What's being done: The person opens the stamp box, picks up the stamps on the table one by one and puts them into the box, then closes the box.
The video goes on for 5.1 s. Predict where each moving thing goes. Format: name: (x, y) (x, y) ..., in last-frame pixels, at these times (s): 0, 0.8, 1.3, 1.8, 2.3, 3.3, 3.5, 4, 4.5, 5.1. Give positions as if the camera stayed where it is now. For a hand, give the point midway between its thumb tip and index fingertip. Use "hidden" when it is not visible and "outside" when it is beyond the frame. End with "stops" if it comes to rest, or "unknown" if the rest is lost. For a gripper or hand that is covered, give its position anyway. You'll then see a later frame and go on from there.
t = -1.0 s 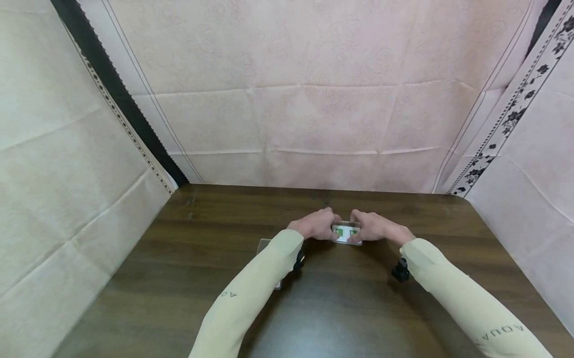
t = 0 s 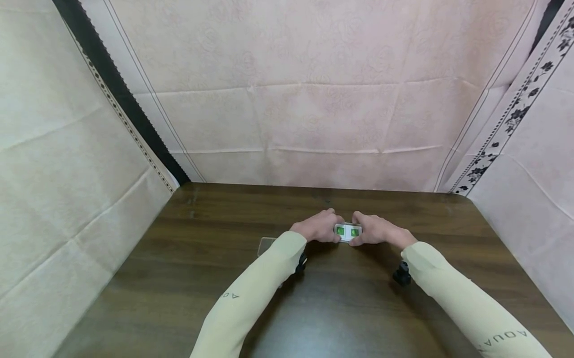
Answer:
clear plastic stamp box lid: (266, 244) (266, 244) (266, 244) (266, 244) (266, 244) (266, 244) (266, 244) (266, 244) (266, 244) (280, 250)
left hand: (340, 233) (340, 233) (339, 231) (323, 223) (309, 224) (289, 233) (285, 235) (276, 241) (269, 243) (267, 245)
right hand: (348, 234) (349, 234) (351, 234) (351, 232) (346, 231) (324, 236) (316, 239) (300, 243) (292, 245) (284, 247)

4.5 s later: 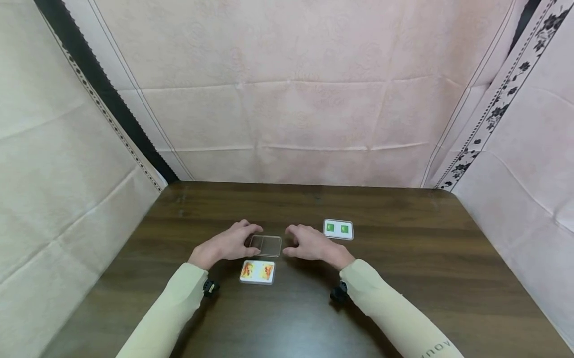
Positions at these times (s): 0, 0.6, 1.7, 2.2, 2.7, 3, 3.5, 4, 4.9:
clear plastic stamp box lid: (265, 246) (267, 245) (267, 249) (266, 248) (264, 249) (265, 251) (263, 256) (261, 265) (258, 275)
left hand: (259, 241) (257, 243) (260, 246) (260, 247) (259, 249) (259, 251) (256, 257) (252, 264) (249, 272)
right hand: (282, 243) (274, 244) (269, 245) (270, 246) (270, 249) (270, 251) (268, 258) (266, 265) (263, 273)

